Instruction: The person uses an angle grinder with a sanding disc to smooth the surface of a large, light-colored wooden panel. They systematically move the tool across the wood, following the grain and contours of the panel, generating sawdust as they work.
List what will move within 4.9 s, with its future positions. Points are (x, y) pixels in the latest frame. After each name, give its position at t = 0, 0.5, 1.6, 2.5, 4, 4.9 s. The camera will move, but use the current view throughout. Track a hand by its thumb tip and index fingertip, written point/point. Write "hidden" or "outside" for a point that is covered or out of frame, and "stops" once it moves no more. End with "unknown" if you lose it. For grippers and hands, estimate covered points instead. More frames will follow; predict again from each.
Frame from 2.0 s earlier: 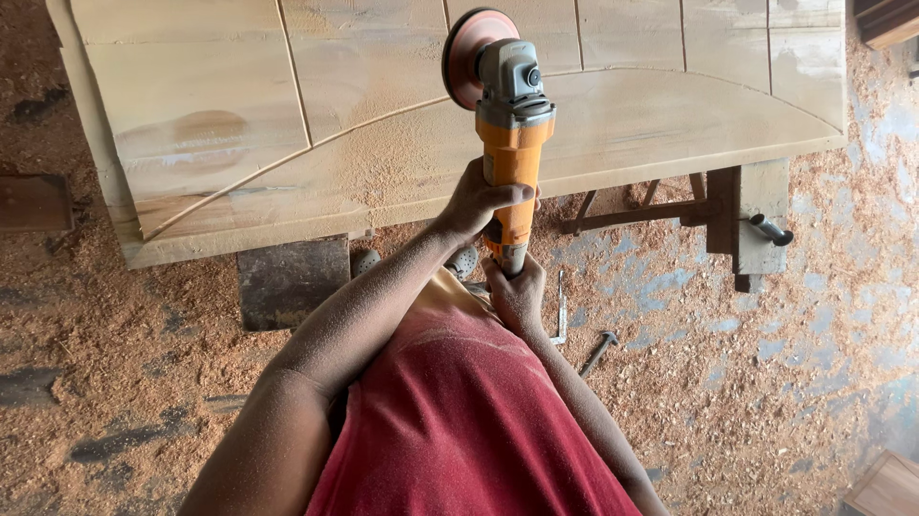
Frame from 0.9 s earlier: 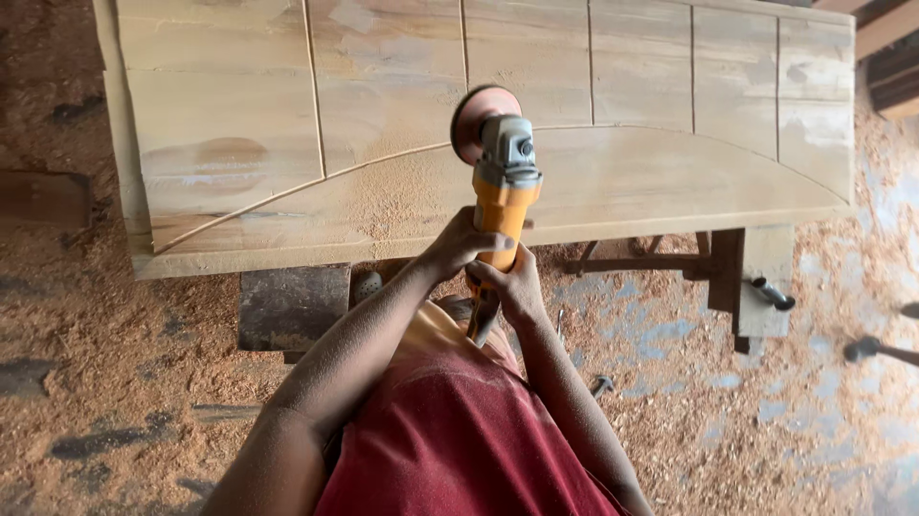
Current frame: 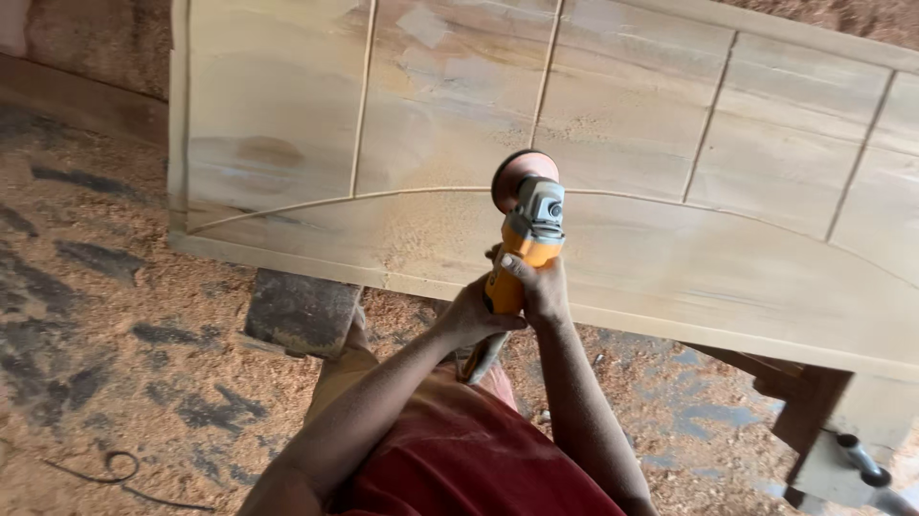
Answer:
orange angle grinder with sanding disc: (531, 244) (487, 280) (460, 332) (348, 282) (429, 301) (477, 337)
left hand: (525, 327)/(514, 285) (471, 311)/(486, 326) (445, 353)/(460, 366) (343, 312)/(367, 326) (413, 322)/(434, 344) (479, 372)/(482, 374)
right hand: (507, 260)/(510, 238) (458, 295)/(467, 293) (429, 339)/(445, 331) (307, 295)/(327, 289) (395, 310)/(407, 307) (447, 352)/(463, 346)

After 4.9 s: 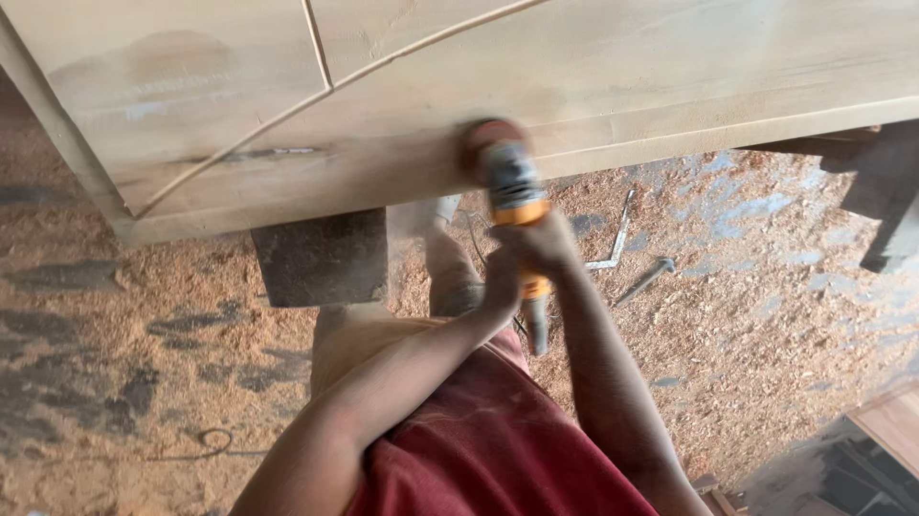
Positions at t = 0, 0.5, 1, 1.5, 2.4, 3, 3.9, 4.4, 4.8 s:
orange angle grinder with sanding disc: (520, 212) (454, 182) (534, 209) (378, 245) (418, 223) (700, 156) (615, 157) (498, 156) (540, 195)
left hand: (531, 249)/(532, 249) (459, 227)/(477, 226) (519, 243)/(534, 257) (410, 270)/(430, 273) (438, 261)/(449, 255) (677, 190)/(662, 227) (595, 188)/(598, 215) (490, 201)/(508, 211) (536, 226)/(554, 235)
right hand: (498, 239)/(511, 226) (435, 211)/(444, 198) (504, 223)/(520, 206) (363, 273)/(377, 244) (412, 251)/(427, 230) (679, 171)/(676, 159) (592, 172)/(593, 166) (488, 182)/(493, 174) (538, 219)/(543, 197)

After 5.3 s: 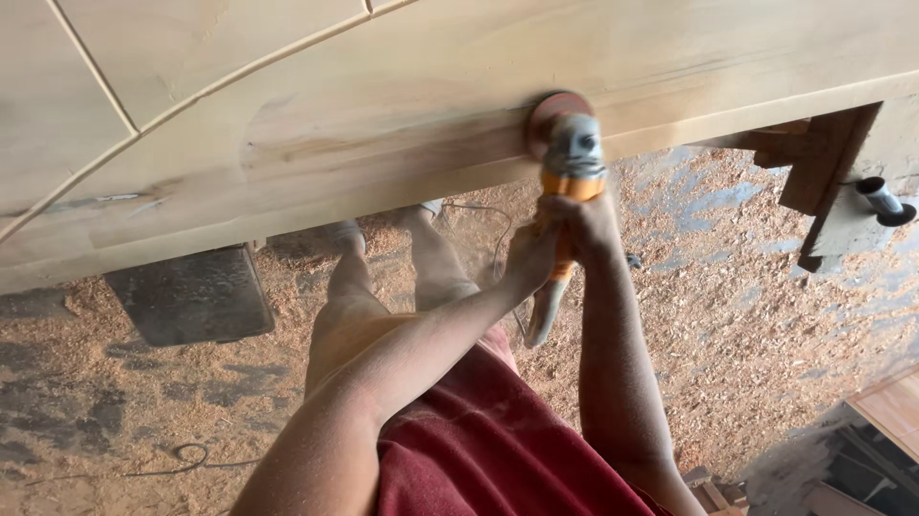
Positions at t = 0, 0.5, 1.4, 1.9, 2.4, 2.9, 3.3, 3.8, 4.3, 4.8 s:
orange angle grinder with sanding disc: (573, 185) (532, 157) (434, 181) (387, 195) (612, 163) (518, 165) (456, 172) (389, 188) (397, 211) (500, 171)
left hand: (556, 218)/(559, 247) (516, 188)/(520, 225) (418, 213)/(445, 233) (409, 237)/(427, 235) (595, 195)/(591, 235) (508, 199)/(524, 227) (447, 205)/(472, 229) (385, 224)/(416, 238) (409, 241)/(424, 237) (494, 224)/(492, 219)
right hand: (546, 201)/(554, 181) (503, 171)/(507, 165) (398, 200)/(410, 194) (355, 228)/(382, 212) (581, 180)/(584, 163) (492, 187)/(497, 181) (426, 194)/(434, 188) (357, 219)/(370, 205) (372, 245)/(387, 220) (475, 182)/(483, 172)

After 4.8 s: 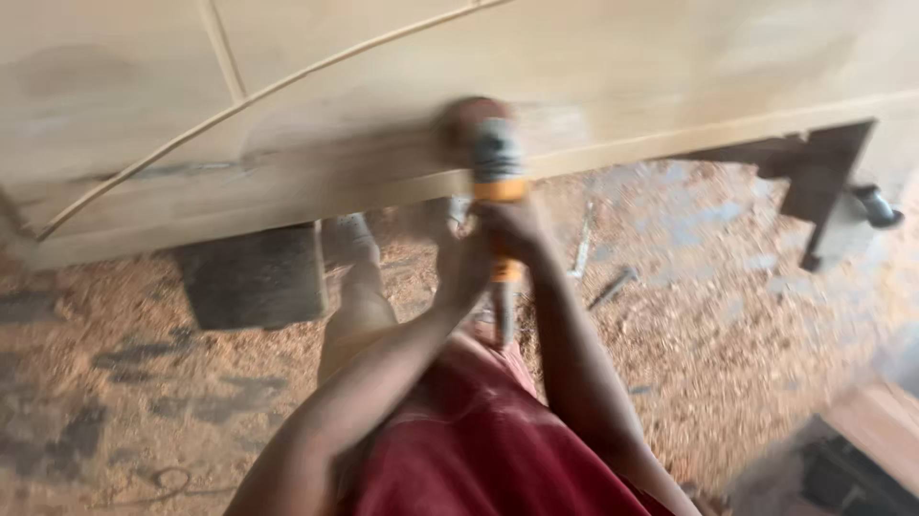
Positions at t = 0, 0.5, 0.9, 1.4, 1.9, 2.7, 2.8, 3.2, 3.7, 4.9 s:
orange angle grinder with sanding disc: (500, 189) (561, 168) (727, 146) (685, 127) (648, 134) (518, 142) (551, 154) (656, 164) (703, 110) (671, 146)
left hand: (493, 243)/(490, 237) (548, 217)/(560, 224) (704, 181)/(696, 218) (668, 162)/(663, 199) (630, 165)/(636, 202) (515, 188)/(533, 190) (542, 197)/(555, 199) (655, 203)/(652, 214) (683, 158)/(671, 157) (661, 183)/(653, 180)
right hand: (477, 199)/(484, 189) (564, 191)/(570, 178) (713, 160)/(709, 145) (668, 147)/(664, 137) (628, 150)/(628, 143) (526, 170)/(535, 157) (553, 179)/(560, 159) (652, 181)/(656, 166) (684, 125)/(683, 112) (684, 165)/(684, 152)

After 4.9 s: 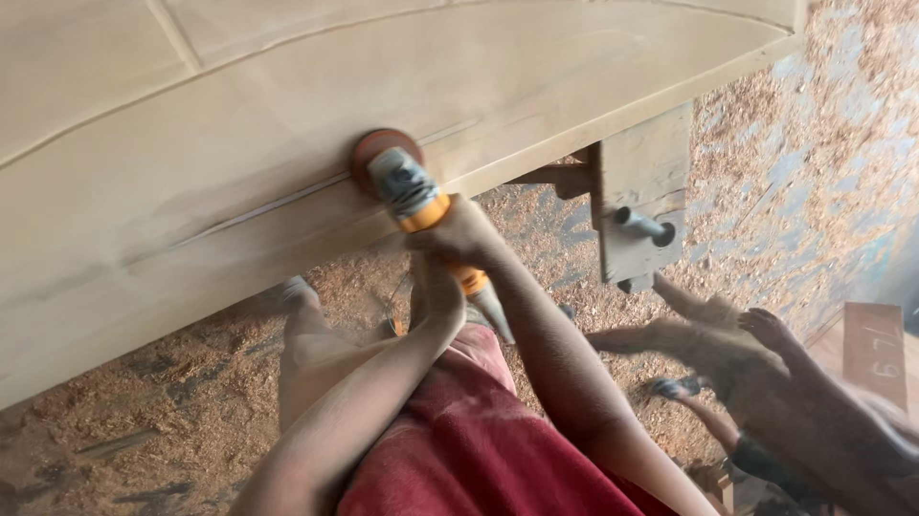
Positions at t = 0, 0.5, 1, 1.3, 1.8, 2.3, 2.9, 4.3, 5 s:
orange angle grinder with sanding disc: (424, 214) (614, 133) (439, 146) (295, 184) (386, 156) (510, 98) (356, 93) (451, 113) (350, 135)
left hand: (434, 248)/(440, 238) (604, 165)/(603, 187) (437, 186)/(472, 205) (316, 230)/(346, 220) (404, 200)/(425, 199) (505, 133)/(521, 176) (355, 136)/(399, 159) (446, 148)/(469, 185) (348, 171)/(386, 201)
right hand: (411, 246)/(423, 225) (595, 149)/(590, 143) (423, 176)/(429, 168) (285, 220)/(303, 209) (374, 186)/(383, 175) (490, 118)/(491, 114) (326, 122)/(337, 116) (429, 133)/(432, 129) (319, 159)/(329, 155)

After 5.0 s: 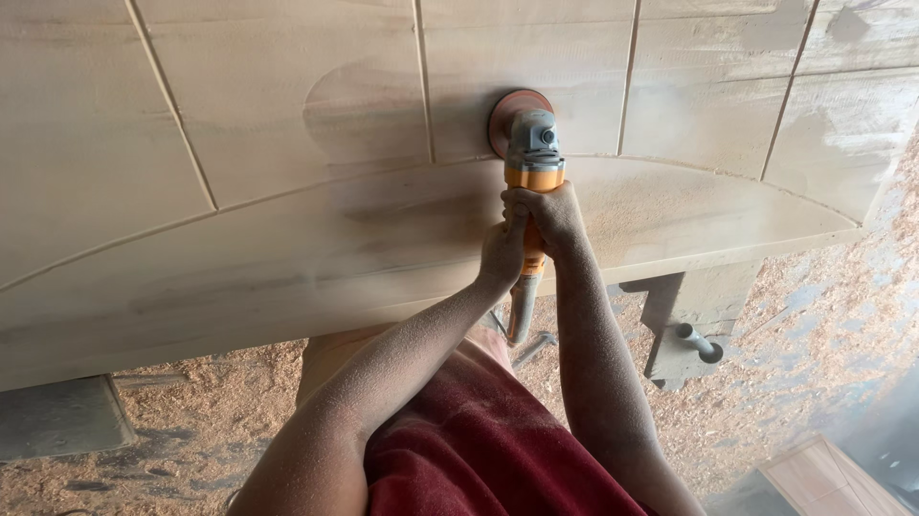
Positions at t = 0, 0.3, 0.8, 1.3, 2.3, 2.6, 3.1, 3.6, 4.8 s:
orange angle grinder with sanding disc: (534, 178) (496, 172) (453, 188) (640, 192) (601, 166) (480, 148) (269, 159) (478, 157) (354, 130)
left hand: (519, 207)/(535, 239) (481, 207)/(505, 236) (467, 227)/(488, 242) (616, 225)/(614, 256) (585, 198)/(588, 228) (466, 183)/(496, 205) (287, 205)/(319, 193) (468, 196)/(488, 220) (347, 165)/(384, 197)
right hand: (508, 195)/(512, 191) (469, 195)/(476, 190) (445, 221)/(457, 206) (621, 205)/(620, 192) (578, 182)/(578, 174) (452, 173)/(462, 170) (253, 196)/(278, 179) (447, 177)/(456, 164) (313, 150)/(325, 148)

